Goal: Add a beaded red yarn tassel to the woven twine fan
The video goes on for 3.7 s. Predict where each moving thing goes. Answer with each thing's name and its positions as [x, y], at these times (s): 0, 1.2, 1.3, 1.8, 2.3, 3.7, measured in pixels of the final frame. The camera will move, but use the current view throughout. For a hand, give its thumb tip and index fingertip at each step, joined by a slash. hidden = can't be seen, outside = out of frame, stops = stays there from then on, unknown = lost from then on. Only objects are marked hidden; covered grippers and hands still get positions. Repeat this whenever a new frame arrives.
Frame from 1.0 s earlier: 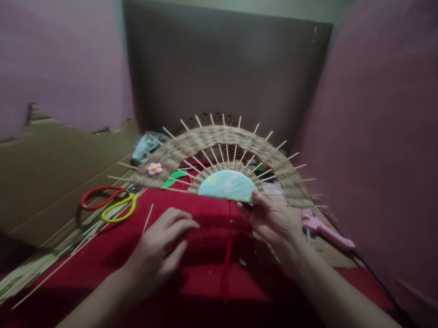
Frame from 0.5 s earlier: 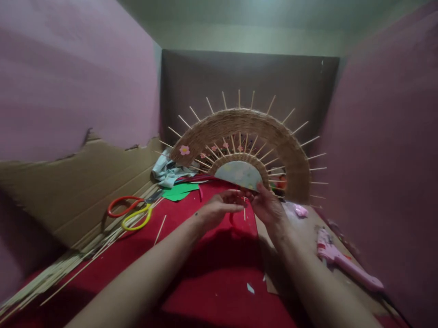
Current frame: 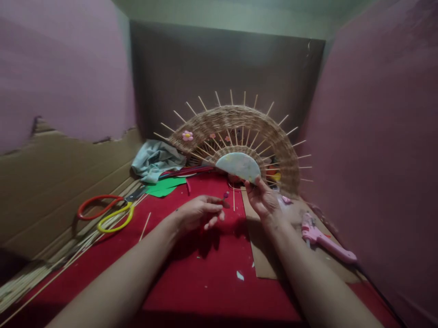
woven twine fan with red tassel: [236, 141] [241, 130] [240, 128] [224, 145] [218, 192] [219, 199]
left hand: [224, 208]/[228, 208] [220, 222]/[221, 224] [221, 212]/[226, 205] [222, 285]/[227, 285] [195, 225]/[190, 238] [215, 310]/[226, 303]
right hand: [253, 176]/[258, 173] [261, 172]/[268, 167] [260, 173]/[267, 167] [245, 183]/[252, 180] [236, 215]/[242, 212] [243, 224]/[246, 218]

